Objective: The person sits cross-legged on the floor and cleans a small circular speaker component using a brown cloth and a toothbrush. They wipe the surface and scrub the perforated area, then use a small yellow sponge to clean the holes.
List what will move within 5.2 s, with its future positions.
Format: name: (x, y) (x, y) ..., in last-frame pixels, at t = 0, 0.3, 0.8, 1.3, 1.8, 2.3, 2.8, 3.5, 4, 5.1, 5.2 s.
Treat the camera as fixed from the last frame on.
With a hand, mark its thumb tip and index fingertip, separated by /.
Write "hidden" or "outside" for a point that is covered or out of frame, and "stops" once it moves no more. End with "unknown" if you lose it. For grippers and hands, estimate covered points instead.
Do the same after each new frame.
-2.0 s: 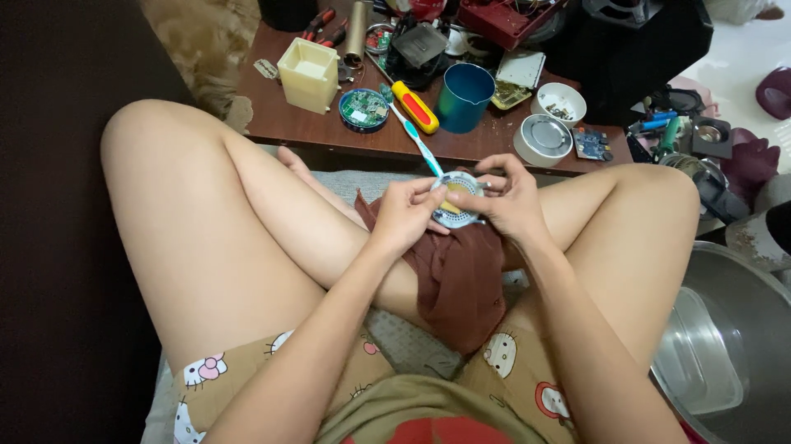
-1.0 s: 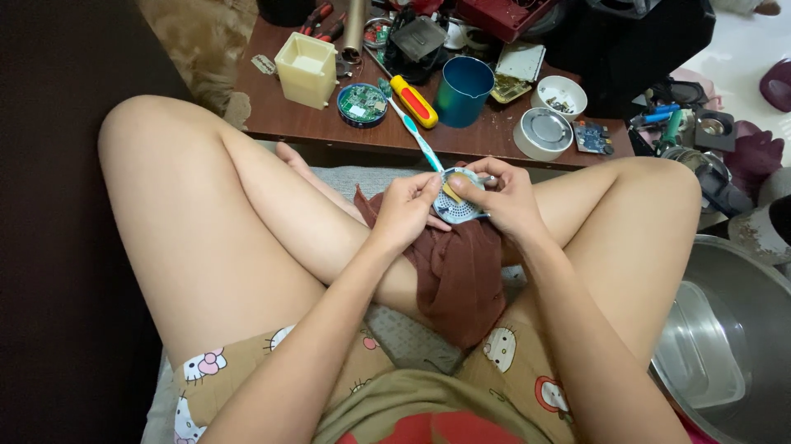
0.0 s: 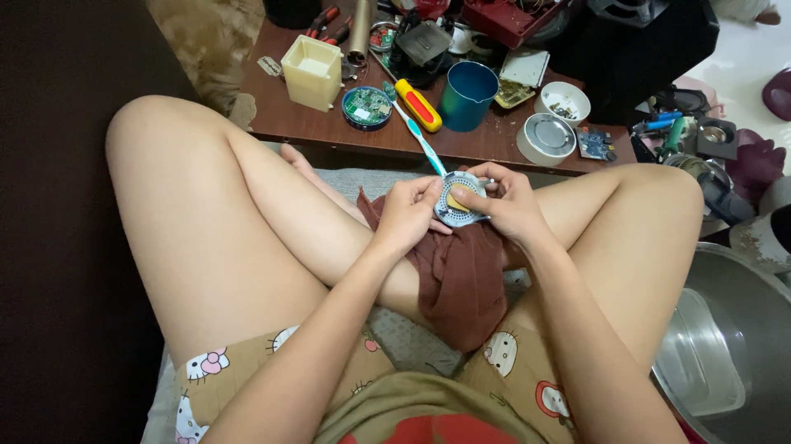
small yellow sponge: (460, 199) (465, 208) (453, 200) (466, 197) (458, 193) (458, 207) (452, 203) (461, 215) (461, 204) (449, 200) (448, 201)
right hand: (457, 193)/(459, 179) (458, 207)/(457, 179) (450, 193)/(461, 180) (464, 186)/(459, 173) (456, 183)/(461, 178) (453, 201)/(459, 180) (447, 197)/(458, 181) (454, 213)/(456, 182) (456, 197)/(456, 183) (451, 195)/(457, 182) (449, 200)/(457, 183)

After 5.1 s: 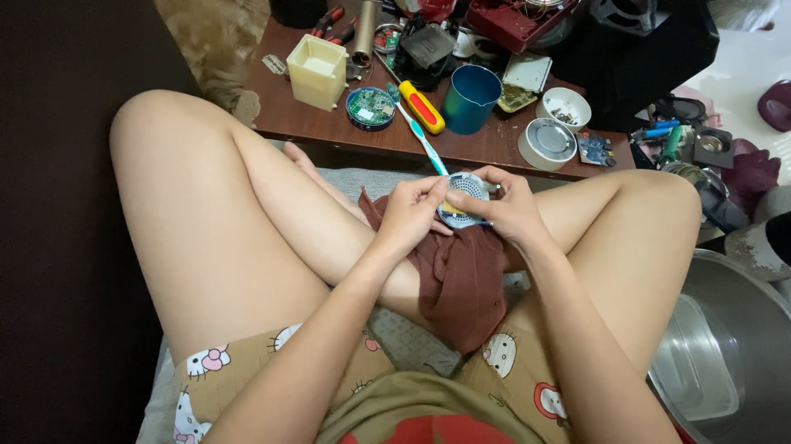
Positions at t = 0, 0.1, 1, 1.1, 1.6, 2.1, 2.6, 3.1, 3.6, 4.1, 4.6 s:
round blue perforated speaker grille: (462, 200) (462, 200) (445, 196) (443, 196) (454, 211) (456, 206) (470, 202) (459, 185) (458, 193) (462, 195) (464, 197)
small yellow sponge: (451, 203) (450, 204) (456, 202) (452, 203) (452, 204) (463, 189) (473, 185) (521, 170) (468, 188) (474, 173) (461, 181)
left hand: (445, 179)/(457, 185) (445, 179)/(458, 185) (429, 171)/(435, 180) (426, 170)/(431, 180) (438, 180)/(443, 197) (442, 180)/(447, 172) (453, 215)/(459, 189) (450, 187)/(447, 193) (438, 174)/(439, 199) (442, 181)/(455, 189) (438, 173)/(442, 203)
right hand: (453, 198)/(460, 186) (452, 203)/(459, 187) (454, 198)/(459, 185) (452, 203)/(457, 187) (445, 212)/(452, 191) (464, 185)/(473, 182) (476, 178)/(486, 180) (529, 164)/(533, 168) (471, 183)/(480, 178) (472, 174)/(480, 169) (455, 185)/(464, 175)

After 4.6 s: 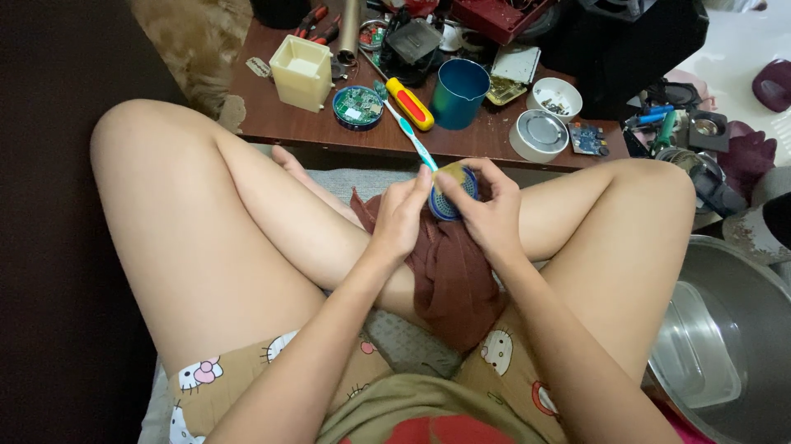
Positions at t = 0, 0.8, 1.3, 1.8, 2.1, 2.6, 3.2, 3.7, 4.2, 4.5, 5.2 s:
small yellow sponge: (449, 176) (451, 184) (455, 194) (450, 188) (453, 200) (453, 198) (452, 196) (457, 197) (452, 196) (449, 189) (430, 198)
left hand: (424, 169)/(431, 200) (407, 159)/(436, 186) (407, 159)/(431, 191) (411, 159)/(438, 186) stops
right hand: (442, 180)/(451, 170) (444, 185)/(444, 169) (449, 191)/(446, 166) (446, 187)/(446, 169) (447, 202)/(446, 171) (448, 196)/(445, 170) (447, 195)/(446, 172) (449, 196)/(447, 172) (446, 193)/(445, 172) (445, 188)/(444, 172) (429, 198)/(446, 184)

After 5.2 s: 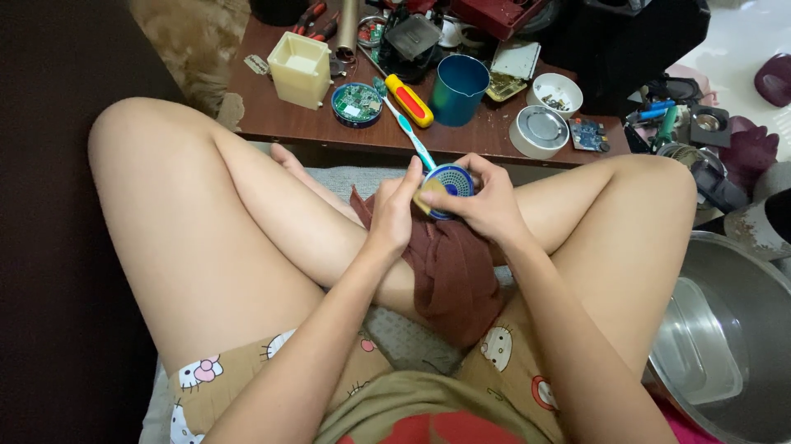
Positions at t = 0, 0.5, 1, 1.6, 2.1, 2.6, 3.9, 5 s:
round blue perforated speaker grille: (447, 191) (448, 193) (431, 176) (434, 202) (425, 174) (434, 165) (449, 176) (454, 182)
small yellow sponge: (429, 196) (452, 165) (457, 166) (459, 164) (454, 179) (461, 170) (453, 179) (466, 174)
left hand: (411, 161)/(431, 195) (418, 162)/(444, 188) (404, 163)/(424, 168) (419, 167)/(436, 185) (398, 158)/(419, 163) (405, 161)/(424, 174) (450, 195)/(451, 173) (443, 191)/(436, 193)
right hand: (429, 195)/(445, 182) (452, 161)/(450, 174) (456, 167)/(450, 159) (457, 171)/(457, 177) (462, 167)/(458, 191) (458, 163)/(460, 187) (449, 181)/(458, 192) (470, 170)/(475, 162)

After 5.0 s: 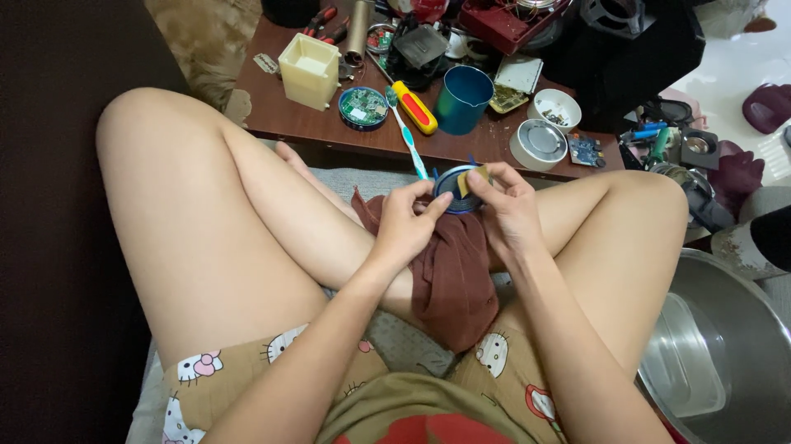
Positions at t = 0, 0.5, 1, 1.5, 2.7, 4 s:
left hand: (449, 197)/(442, 198) (453, 212)/(449, 187) (449, 218)/(450, 196) (331, 228)/(339, 216) (183, 137)/(214, 130) (215, 134)/(253, 118)
right hand: (477, 178)/(482, 171) (461, 183)/(465, 175) (464, 184)/(470, 170) (478, 179)/(474, 178) (472, 183)/(470, 187) (468, 184)/(466, 189)

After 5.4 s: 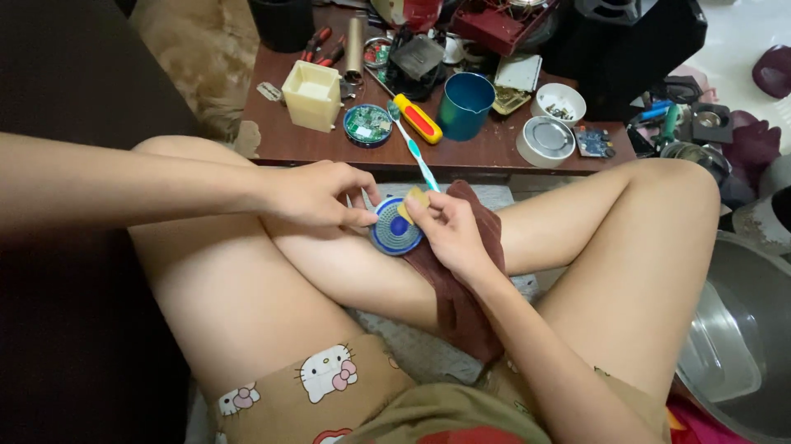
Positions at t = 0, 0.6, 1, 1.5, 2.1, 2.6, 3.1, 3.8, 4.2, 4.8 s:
round blue perforated speaker grille: (397, 226) (399, 223) (398, 220) (398, 222) (399, 217) (399, 215) (422, 220) (397, 224) (392, 225) (400, 203)
small yellow sponge: (413, 203) (408, 218) (409, 217) (409, 217) (411, 218) (411, 215) (424, 197) (405, 201) (394, 227) (412, 211)
left hand: (373, 223)/(375, 209) (280, 220)/(275, 215) (264, 221)/(261, 217) (269, 236)/(269, 227) (281, 209)/(291, 194) (311, 200)/(319, 189) (409, 243)/(386, 243) (393, 168)/(381, 206) (389, 166)/(387, 189) (355, 161)/(407, 183)
right hand: (410, 203)/(403, 212) (406, 214)/(404, 207) (407, 210)/(404, 205) (408, 212)/(405, 208) (409, 212)/(406, 204) (409, 210)/(407, 203) (428, 194)/(422, 201) (406, 206)/(415, 228) (391, 226)/(394, 209) (415, 205)/(411, 205)

